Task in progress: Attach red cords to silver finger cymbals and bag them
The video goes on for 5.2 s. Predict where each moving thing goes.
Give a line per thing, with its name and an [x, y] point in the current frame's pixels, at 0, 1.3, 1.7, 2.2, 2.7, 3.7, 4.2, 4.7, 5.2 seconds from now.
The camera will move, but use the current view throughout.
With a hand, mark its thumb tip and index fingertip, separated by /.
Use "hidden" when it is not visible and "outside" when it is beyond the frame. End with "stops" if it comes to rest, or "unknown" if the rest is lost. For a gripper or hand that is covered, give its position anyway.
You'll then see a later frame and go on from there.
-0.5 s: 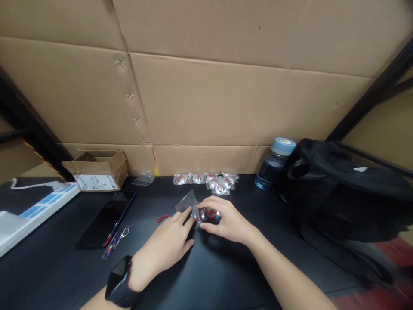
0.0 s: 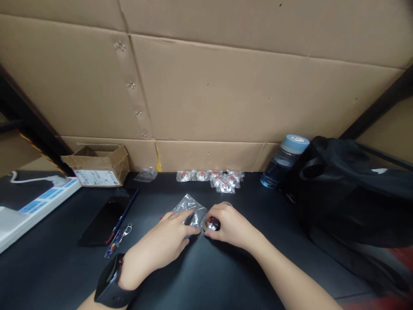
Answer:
small clear plastic bag: [190, 211] [200, 218] [198, 210] [198, 204] [194, 210] [196, 209] [198, 199] [202, 189] [202, 189]
silver finger cymbal pair with red cords: [211, 224] [205, 217] [199, 209] [199, 206] [194, 211] [196, 208] [199, 199] [203, 189] [203, 189]
short red cord: [168, 228] [168, 228] [168, 228] [168, 228] [168, 228] [168, 228] [168, 228] [168, 228] [184, 227]
left hand: [185, 236]/[202, 233] [185, 233]/[199, 221] [191, 210]/[201, 203] [196, 216]/[199, 213] [192, 213]/[194, 196] [191, 204]/[195, 202] [184, 206]/[185, 205] [173, 222]/[175, 221] [180, 219]/[178, 214]
right hand: [206, 234]/[208, 225] [206, 205]/[199, 203] [203, 210]/[201, 208] [207, 210]/[201, 212] [204, 212]/[198, 207] [203, 210]/[199, 203] [209, 201]/[203, 203] [229, 217]/[222, 204] [223, 216]/[218, 205]

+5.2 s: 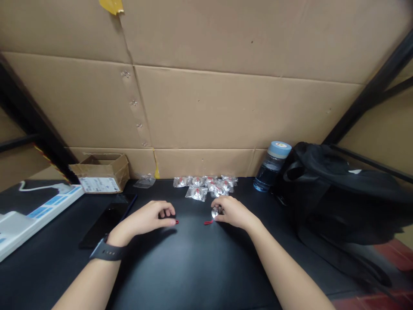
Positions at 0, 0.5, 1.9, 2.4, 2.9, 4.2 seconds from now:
silver finger cymbal: [216, 212] [218, 211] [191, 215] [192, 213] stops
short red cord: [176, 222] [183, 223] [189, 209] [189, 209] [189, 209] [193, 206]
left hand: [176, 221]/[174, 218] [180, 218]/[179, 223] [194, 214]/[195, 218] [192, 213]/[194, 215] [192, 213]/[195, 216] [194, 211]/[195, 212]
right hand: [217, 219]/[212, 209] [221, 222]/[213, 210] [194, 228]/[193, 212] [194, 225]/[193, 213] [193, 226]/[194, 209] [194, 224]/[194, 209]

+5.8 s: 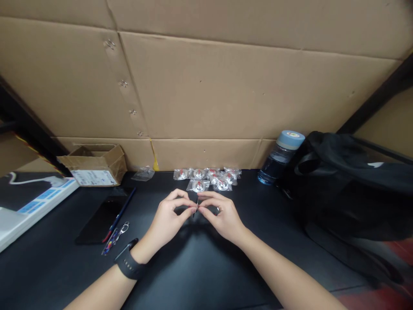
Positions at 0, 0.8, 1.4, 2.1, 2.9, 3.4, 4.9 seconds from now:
silver finger cymbal: [196, 208] [187, 216] [190, 218] [190, 216] [190, 220] [191, 219] [187, 218]
silver finger cymbal: hidden hidden hidden hidden [225, 213] [223, 225] [214, 233]
short red cord: [197, 208] [193, 209] [187, 216] hidden hidden hidden hidden
left hand: [195, 207]/[196, 208] [192, 212]/[192, 214] [194, 215]/[198, 209] [201, 215]/[201, 215] [198, 209]/[199, 211] [198, 210]/[199, 212] [199, 213]/[201, 216]
right hand: [201, 209]/[199, 210] [206, 219]/[204, 210] [214, 216]/[205, 215] [201, 209]/[198, 211] [225, 219]/[213, 209] [226, 231]/[216, 215] [219, 247]/[209, 233]

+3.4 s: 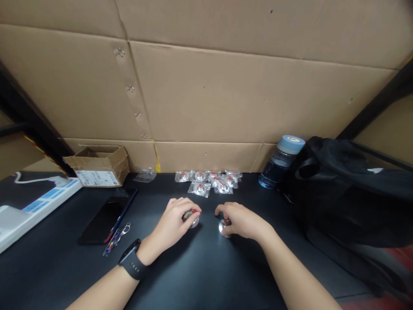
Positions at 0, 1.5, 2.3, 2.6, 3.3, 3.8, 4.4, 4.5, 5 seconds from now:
silver finger cymbal: [224, 228] [214, 236] [213, 238] [214, 237] [205, 228] [204, 215] [201, 215] [201, 214] [199, 217]
right hand: [227, 234]/[217, 218] [219, 251]/[209, 235] [214, 249]/[205, 236] [220, 247]/[206, 237] [213, 237]/[201, 227] [209, 224]/[199, 208] [204, 225]/[196, 207] [204, 226]/[195, 208] [203, 229]/[192, 207]

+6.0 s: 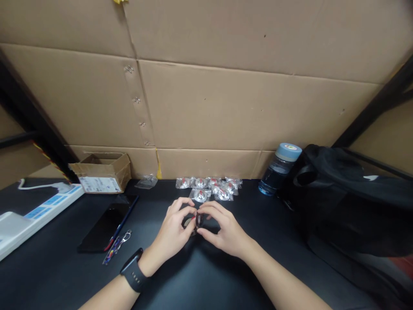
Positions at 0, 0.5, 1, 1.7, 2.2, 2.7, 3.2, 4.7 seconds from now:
short red cord: [195, 215] [196, 215] [196, 214] [199, 212] hidden hidden hidden [200, 206]

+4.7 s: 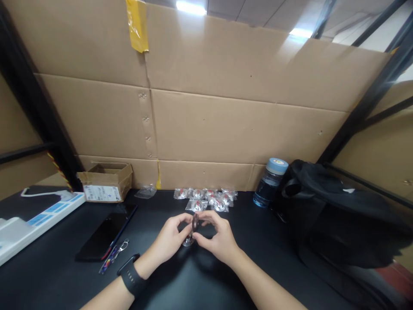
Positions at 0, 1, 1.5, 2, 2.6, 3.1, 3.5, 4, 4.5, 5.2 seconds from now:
short red cord: [196, 215] [197, 214] hidden hidden [189, 223] [188, 224] [188, 225] [189, 225] [193, 227] [191, 224]
left hand: [196, 224]/[198, 225] [198, 225]/[196, 225] [198, 222]/[198, 222] [193, 222]/[194, 223] [191, 222]/[193, 223] [186, 223]/[190, 222] [187, 223]/[192, 224] [190, 221]/[192, 223] [193, 225]/[195, 226] [191, 221]/[193, 222]
right hand: [197, 236]/[197, 218] [196, 235]/[198, 217] [196, 235]/[199, 218] [194, 236]/[198, 218] [192, 238]/[196, 221] [191, 234]/[196, 225] [191, 239]/[197, 226] [196, 227]/[195, 226] [194, 237]/[196, 221] [194, 238]/[197, 218]

